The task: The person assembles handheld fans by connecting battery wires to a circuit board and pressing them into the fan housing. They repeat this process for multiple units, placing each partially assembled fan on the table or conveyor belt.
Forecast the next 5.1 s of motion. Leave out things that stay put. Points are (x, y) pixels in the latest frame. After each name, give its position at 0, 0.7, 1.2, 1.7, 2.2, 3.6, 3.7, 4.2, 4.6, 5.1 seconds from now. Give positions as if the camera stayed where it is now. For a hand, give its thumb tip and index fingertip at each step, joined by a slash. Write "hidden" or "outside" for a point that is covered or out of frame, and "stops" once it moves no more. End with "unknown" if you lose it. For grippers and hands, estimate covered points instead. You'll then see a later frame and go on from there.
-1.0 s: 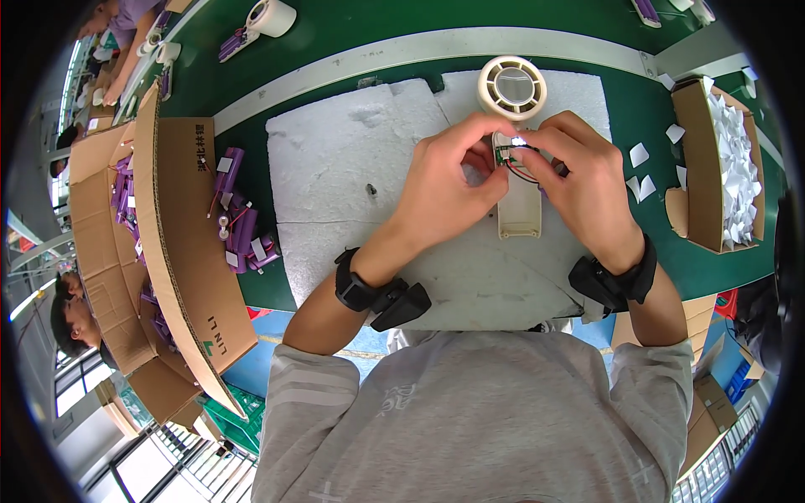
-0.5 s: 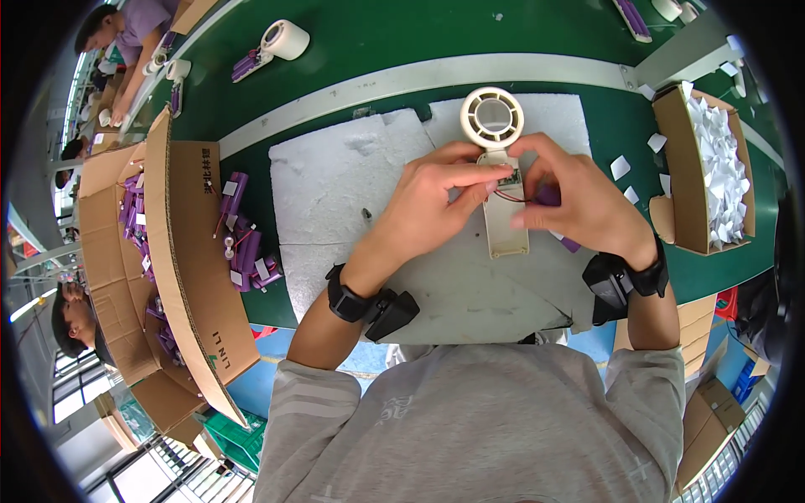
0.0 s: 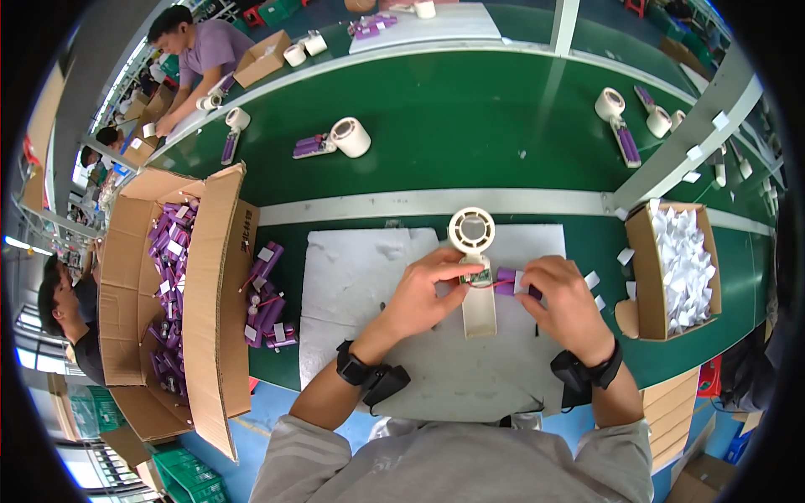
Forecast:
purple battery pack with wires: (517, 283) (517, 280) (516, 280) (511, 283) (513, 280) (513, 279) (513, 279) (509, 282) (496, 334) (501, 311)
small white adhesive backing paper: (519, 282) hidden hidden hidden hidden (512, 279) (516, 280) (539, 227) (557, 178) (557, 178)
left hand: (461, 285)/(481, 267) (474, 281)/(490, 260) (479, 282)/(492, 261) (471, 283)/(488, 264) (475, 280)/(492, 260) (468, 288)/(484, 265) (471, 288)/(487, 266) (470, 281)/(483, 259) (471, 291)/(484, 268) (466, 294)/(477, 270)
right hand: (526, 297)/(528, 281) (536, 291)/(539, 292) (534, 283)/(543, 285) (527, 287)/(534, 290) (530, 282)/(534, 284) (534, 276)/(536, 274) (542, 269)/(544, 266) (517, 296)/(506, 258) (506, 348)/(483, 287) (518, 359)/(490, 289)

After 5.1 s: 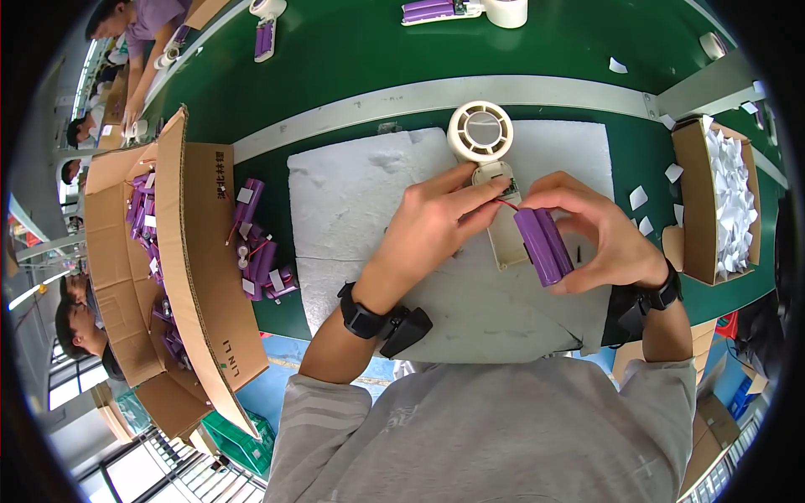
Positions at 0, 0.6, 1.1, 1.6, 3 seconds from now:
white handheld fan housing: (496, 180) (492, 181) (491, 180) (489, 179) outside
purple battery pack with wires: (543, 245) (506, 241) (506, 234) (503, 231) (453, 17)
left hand: (490, 210)/(502, 180) (482, 210)/(500, 180) (487, 205)/(502, 179) (492, 214)/(502, 177) (459, 149)/(446, 106)
right hand: (559, 299)/(521, 205) (523, 272)/(507, 224) (529, 269)/(510, 235) (523, 258)/(526, 238) (496, 131)/(486, 86)

